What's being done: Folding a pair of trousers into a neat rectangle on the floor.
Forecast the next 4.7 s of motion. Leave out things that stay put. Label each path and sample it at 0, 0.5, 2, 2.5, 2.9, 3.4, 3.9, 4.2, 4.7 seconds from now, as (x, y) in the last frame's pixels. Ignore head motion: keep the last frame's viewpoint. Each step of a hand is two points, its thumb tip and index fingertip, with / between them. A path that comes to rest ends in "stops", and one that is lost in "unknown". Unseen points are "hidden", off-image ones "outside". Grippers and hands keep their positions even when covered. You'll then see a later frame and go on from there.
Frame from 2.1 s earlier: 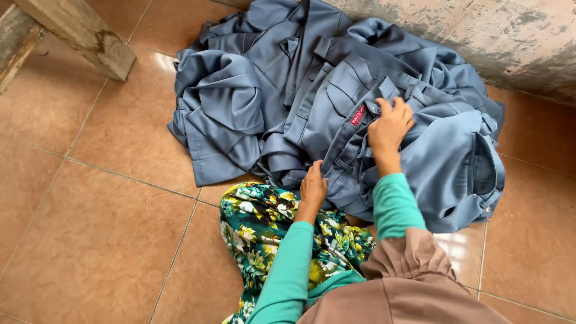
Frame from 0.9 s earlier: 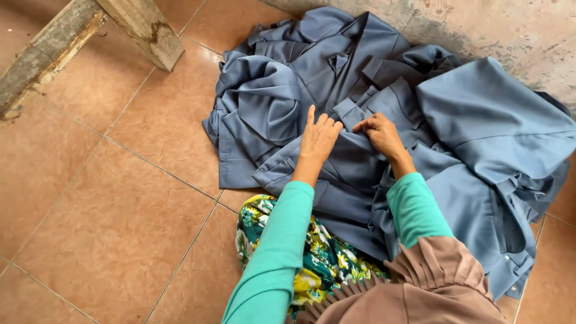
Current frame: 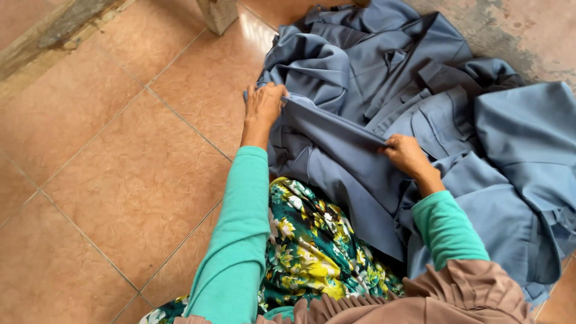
blue-grey trousers: (342, 162) (321, 72) (179, 186) (150, 220) (118, 259) (125, 265) (77, 258) (109, 252) (112, 253)
left hand: (283, 103)/(283, 98) (206, 36)/(214, 30) (178, 224)/(177, 211) (99, 276)/(92, 263) (108, 302)/outside (149, 257)/(171, 250) (28, 284)/(47, 259) (91, 317)/(108, 300) (83, 299)/(112, 300)
right hand: (383, 151)/(381, 150) (384, 47)/(385, 49) (218, 199)/(195, 190) (196, 196)/(189, 196) (204, 215)/(188, 209) (206, 231)/(194, 229) (192, 185)/(182, 188) (200, 228)/(185, 226) (231, 209)/(207, 199)

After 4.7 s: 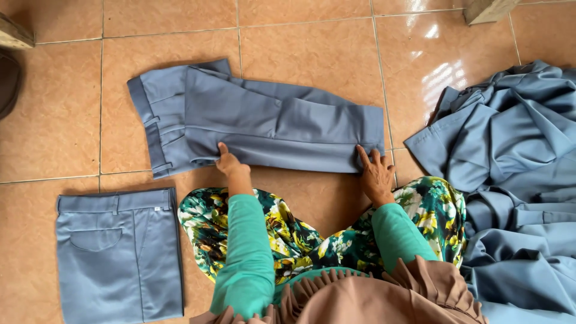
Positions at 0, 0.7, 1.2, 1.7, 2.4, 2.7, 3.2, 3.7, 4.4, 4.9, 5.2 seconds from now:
blue-grey trousers: (261, 124) (254, 134) (255, 130) (246, 134) (251, 130) (252, 131) (265, 139) (259, 138) (267, 140) (251, 147) (247, 149)
left hand: (217, 138)/(220, 155) (278, 152)/(282, 153) (289, 152)/(294, 149) (284, 169)/(283, 168) (259, 144)/(256, 138) (266, 150)/(253, 135) (263, 119)/(262, 108) (226, 108)/(226, 95) (277, 118)/(273, 102) (243, 134)/(238, 118) (263, 126)/(255, 108)
right hand: (370, 172)/(359, 148) (347, 154)/(361, 147) (349, 117)/(358, 106) (335, 160)/(347, 159) (362, 157)/(379, 152) (369, 153)/(374, 148) (396, 132)/(401, 134) (394, 144)/(400, 140) (374, 133)/(384, 121) (351, 138)/(359, 124) (347, 137)/(354, 120)

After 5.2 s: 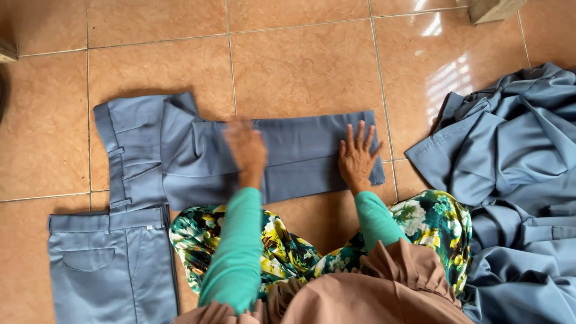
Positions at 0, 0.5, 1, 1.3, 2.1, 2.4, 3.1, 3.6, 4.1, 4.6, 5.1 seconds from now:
blue-grey trousers: (239, 157) (237, 156) (234, 157) (236, 160) (236, 159) (272, 156) (273, 147) (267, 145) (267, 148) (266, 150) (272, 148)
left hand: (256, 132)/(246, 114) (270, 139)/(258, 124) (274, 151)/(263, 136) (311, 166)/(303, 149) (280, 159)/(268, 147) (342, 158)/(332, 144) (335, 131)/(341, 127) (288, 154)/(274, 144) (320, 159)/(314, 142) (317, 132)/(315, 115) (334, 151)/(329, 133)
right hand: (343, 143)/(349, 125) (343, 134)/(351, 118) (349, 147)/(357, 131) (313, 164)/(316, 146) (366, 148)/(374, 143) (441, 145)/(441, 137) (366, 123)/(372, 111) (322, 148)/(326, 138) (350, 149)/(357, 132) (348, 129)/(355, 113) (346, 145)/(352, 128)

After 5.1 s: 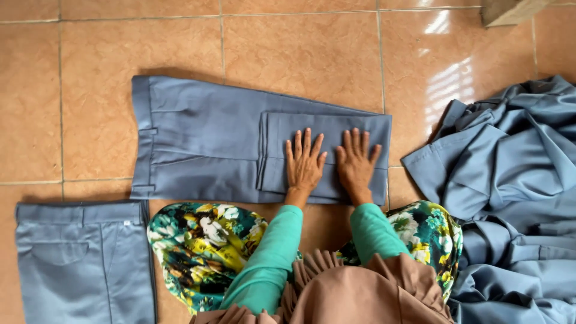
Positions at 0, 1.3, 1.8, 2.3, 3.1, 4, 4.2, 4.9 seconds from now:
blue-grey trousers: (261, 146) (267, 149) (302, 147) (281, 139) (306, 145) (311, 151) stops
left hand: (326, 154)/(322, 135) (280, 171)/(275, 149) (330, 201)/(331, 174) (336, 192)/(339, 196) (293, 160)/(287, 144) (301, 117)/(291, 95) (316, 125)/(312, 106) (268, 158)/(258, 141)
right hand: (339, 148)/(347, 130) (398, 162)/(404, 167) (376, 116)/(391, 115) (289, 150)/(292, 139) (317, 160)/(320, 145) (348, 116)/(360, 100) (337, 120)/(344, 102) (356, 163)/(366, 147)

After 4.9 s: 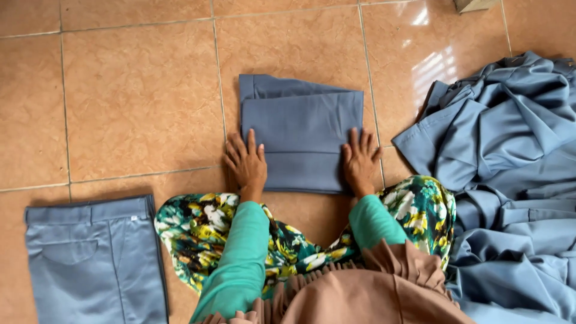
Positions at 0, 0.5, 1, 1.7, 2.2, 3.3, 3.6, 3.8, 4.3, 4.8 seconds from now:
blue-grey trousers: (301, 137) (303, 140) (269, 160) (281, 130) (283, 131) (284, 130) (287, 128) (289, 128) (287, 130) (286, 136)
left hand: (261, 147)/(250, 131) (268, 164)/(247, 160) (244, 190)/(237, 178) (309, 180)/(313, 196) (225, 170)/(212, 169) (282, 160)/(273, 145) (239, 172)/(236, 163) (244, 174)/(240, 171) (230, 171)/(228, 169) (311, 178)/(306, 186)
right hand: (345, 146)/(353, 129) (316, 208)/(321, 163) (335, 195)/(313, 168) (327, 164)/(329, 160) (337, 163)/(348, 149) (343, 173)/(348, 171) (342, 173)/(346, 168) (344, 173)/(348, 169) (343, 178)/(347, 172) (333, 188)/(336, 184)

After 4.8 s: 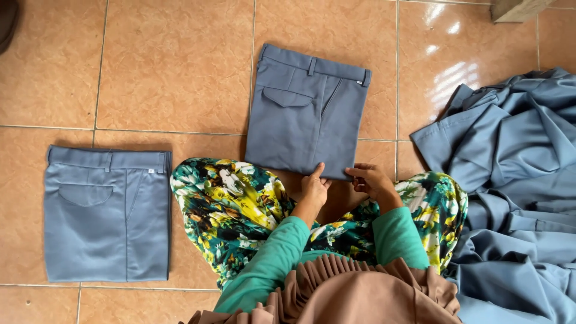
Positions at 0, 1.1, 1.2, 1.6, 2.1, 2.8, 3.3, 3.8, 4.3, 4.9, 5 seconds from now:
blue-grey trousers: (306, 113) (177, 116) (121, 138) (104, 222) (111, 220) (103, 223) (103, 223) (103, 223) (103, 223) hidden hidden
left hand: (325, 158)/(317, 167) (139, 170)/(130, 165) (82, 203)/(74, 195) (132, 278)/(119, 275) (137, 276)/(119, 288) (120, 245)/(89, 244) (133, 204)/(107, 202) (173, 151)/(157, 142) (270, 129)/(260, 116) (460, 189)/(468, 171) (499, 227)/(510, 211)
right hand: (345, 171)/(347, 168) (216, 38)/(222, 30) (149, 56)/(160, 48) (138, 184)/(147, 164) (158, 178)/(160, 157) (139, 194)/(124, 173) (154, 180)/(146, 154) (201, 142)/(199, 116) (287, 132)/(300, 110) (475, 201)/(499, 195) (516, 242)/(541, 238)

